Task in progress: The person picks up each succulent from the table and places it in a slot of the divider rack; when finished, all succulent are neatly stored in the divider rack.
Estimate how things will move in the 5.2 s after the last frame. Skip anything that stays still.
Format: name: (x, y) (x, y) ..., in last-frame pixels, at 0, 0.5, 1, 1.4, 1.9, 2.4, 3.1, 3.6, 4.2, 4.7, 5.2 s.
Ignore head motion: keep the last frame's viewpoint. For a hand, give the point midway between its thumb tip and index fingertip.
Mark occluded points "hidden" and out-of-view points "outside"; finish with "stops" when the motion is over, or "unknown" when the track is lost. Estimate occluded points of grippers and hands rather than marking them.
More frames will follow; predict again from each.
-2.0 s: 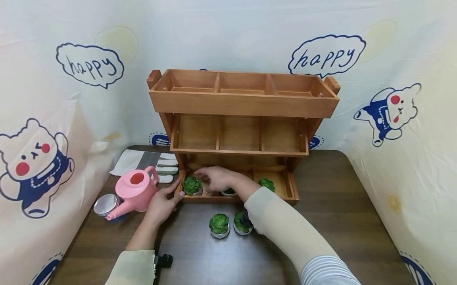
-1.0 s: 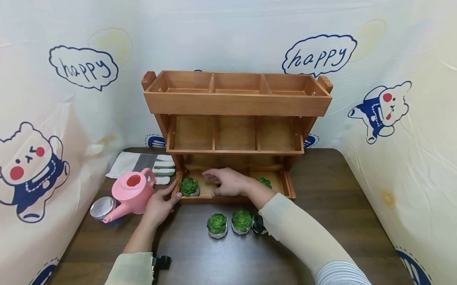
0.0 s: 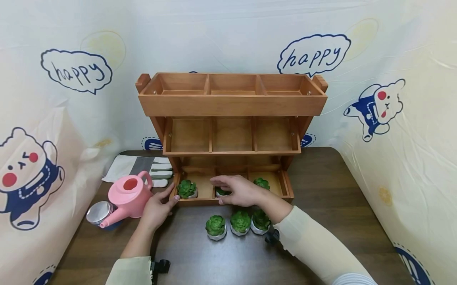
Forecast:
green succulent in white pot: (261, 222) (261, 222) (261, 222) (261, 222) (261, 222) (261, 222) (261, 222) (261, 220) (263, 220) (265, 213) (267, 207)
right hand: (207, 191) (215, 194) (222, 198) (229, 203) (240, 212) (249, 214) (252, 219) (252, 222) (253, 221) (256, 213) (258, 207)

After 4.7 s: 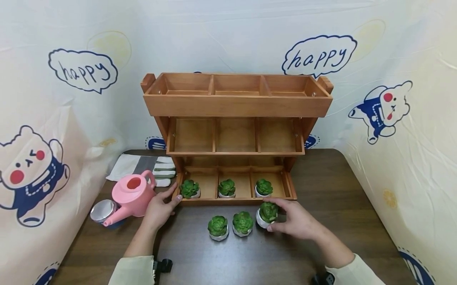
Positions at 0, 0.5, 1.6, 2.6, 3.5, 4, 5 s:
green succulent in white pot: (268, 215) (270, 208) (273, 195) (279, 174) (280, 148) (276, 140) (271, 140)
right hand: (258, 214) (261, 208) (264, 196) (270, 175) (272, 148) (268, 139) (263, 140)

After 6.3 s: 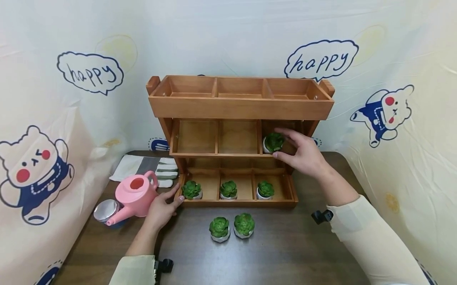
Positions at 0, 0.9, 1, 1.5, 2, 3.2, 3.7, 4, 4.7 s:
right hand: (268, 143) (267, 151) (266, 152) (260, 163) (253, 173) (239, 199) (235, 209) (232, 216) (234, 226)

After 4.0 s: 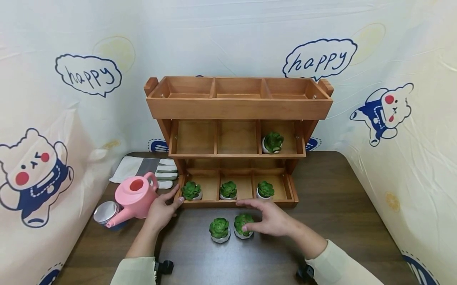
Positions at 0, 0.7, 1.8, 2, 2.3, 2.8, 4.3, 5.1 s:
green succulent in white pot: (243, 226) (243, 226) (245, 227) (244, 227) (245, 226) (246, 220) (248, 191) (243, 172)
right hand: (232, 217) (234, 227) (236, 228) (236, 227) (236, 226) (237, 220) (239, 191) (234, 172)

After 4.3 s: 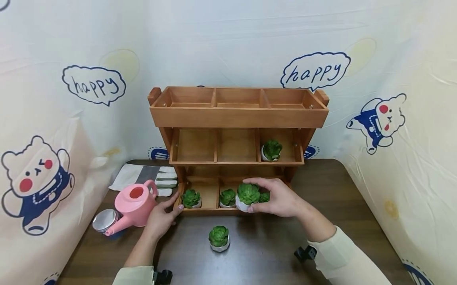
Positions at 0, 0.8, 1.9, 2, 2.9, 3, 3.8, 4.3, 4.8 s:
green succulent in white pot: (248, 197) (243, 178) (241, 150) (240, 148) (230, 148) stops
right hand: (238, 197) (234, 178) (232, 149) (231, 147) (221, 147) (220, 147) (219, 149) (221, 148) (225, 152)

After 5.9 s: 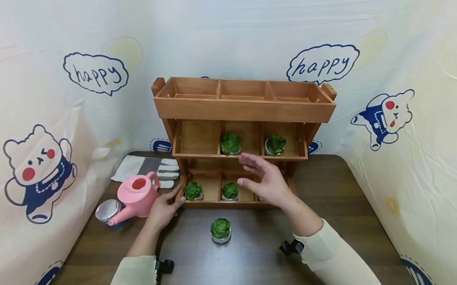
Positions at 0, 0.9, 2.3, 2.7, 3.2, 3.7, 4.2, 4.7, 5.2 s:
right hand: (232, 169) (226, 187) (211, 221) (210, 227) (211, 228) (212, 229) (212, 230) (211, 230) (208, 226)

